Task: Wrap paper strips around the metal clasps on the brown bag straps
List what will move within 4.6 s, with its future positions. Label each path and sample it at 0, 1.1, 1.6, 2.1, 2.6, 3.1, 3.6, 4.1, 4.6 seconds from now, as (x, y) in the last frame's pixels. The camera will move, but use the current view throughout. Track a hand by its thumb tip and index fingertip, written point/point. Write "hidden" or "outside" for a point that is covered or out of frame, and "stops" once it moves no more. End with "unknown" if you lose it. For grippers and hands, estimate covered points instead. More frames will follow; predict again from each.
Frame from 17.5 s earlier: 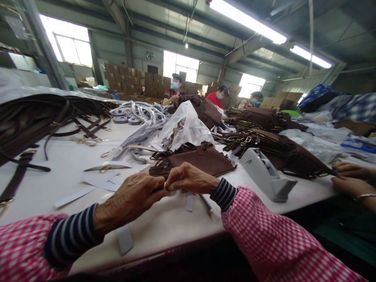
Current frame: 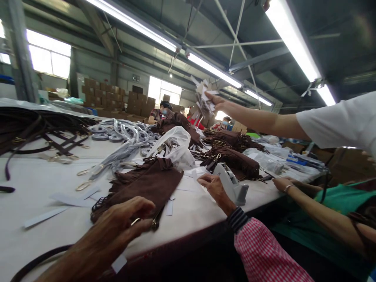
brown fringed bag: (147, 188) (147, 188) (148, 190) (186, 180) (179, 181) stops
brown strap with metal clasps: (41, 257) (41, 257) (41, 257) (142, 216) (168, 206) (168, 206) (162, 205) (161, 199) (163, 198)
translucent wrapping strip: hidden (127, 213) (140, 208) (151, 204) (162, 199) (157, 198) (154, 199) (152, 197) (155, 195)
left hand: (159, 215)/(160, 206) (139, 203)/(131, 220) unknown
right hand: (199, 182)/(197, 185) (176, 175)/(175, 176) (171, 167)/(172, 165) (208, 169)/(209, 170) (174, 186)/(171, 185) (166, 188)/(168, 194) (170, 210)/(169, 210) (166, 202)/(170, 197) (167, 190)/(169, 189)

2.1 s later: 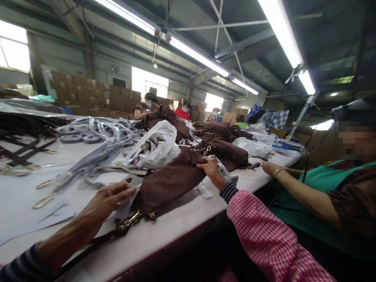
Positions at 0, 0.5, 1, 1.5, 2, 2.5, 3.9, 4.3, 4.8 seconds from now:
brown strap with metal clasps: (115, 233) (147, 216) (147, 216) (146, 212) (143, 206) (144, 205) (117, 226) (113, 229) (112, 228)
translucent wrapping strip: (125, 216) (139, 209) (134, 208) (131, 208) (129, 206) (133, 203) (112, 237) (106, 243) (101, 244)
right hand: (196, 164)/(197, 165) (153, 191)/(150, 190) (146, 193)/(149, 200) (155, 215)/(155, 215) (150, 208)/(154, 201) (149, 195)/(152, 192) (114, 237)/(125, 235) (128, 223)/(129, 229) (139, 225)/(135, 227)

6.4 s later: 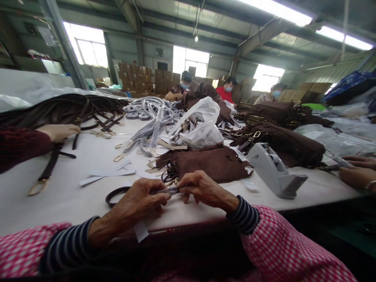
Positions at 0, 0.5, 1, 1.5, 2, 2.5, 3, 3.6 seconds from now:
brown strap with metal clasps: (170, 189) (177, 190) (183, 191) (184, 189) (176, 190) (177, 193) (181, 187) (173, 189)
translucent wrapping strip: (166, 192) (170, 198) (178, 197) (181, 191) (173, 191) (174, 194) (179, 187) (172, 190)
left hand: (173, 195)/(167, 203) (177, 192)/(173, 194) (184, 187)/(183, 190) (185, 182)/(184, 185) (190, 183)/(185, 192) (188, 187)/(178, 197) (187, 181)/(176, 190) (181, 184)/(179, 191)
right hand: (180, 191)/(174, 195) (198, 183)/(189, 175) (194, 185)/(191, 185) (194, 187)/(191, 181) (187, 193)/(184, 188) (190, 190)/(185, 187) (185, 190)/(187, 185) (181, 186)/(183, 189)

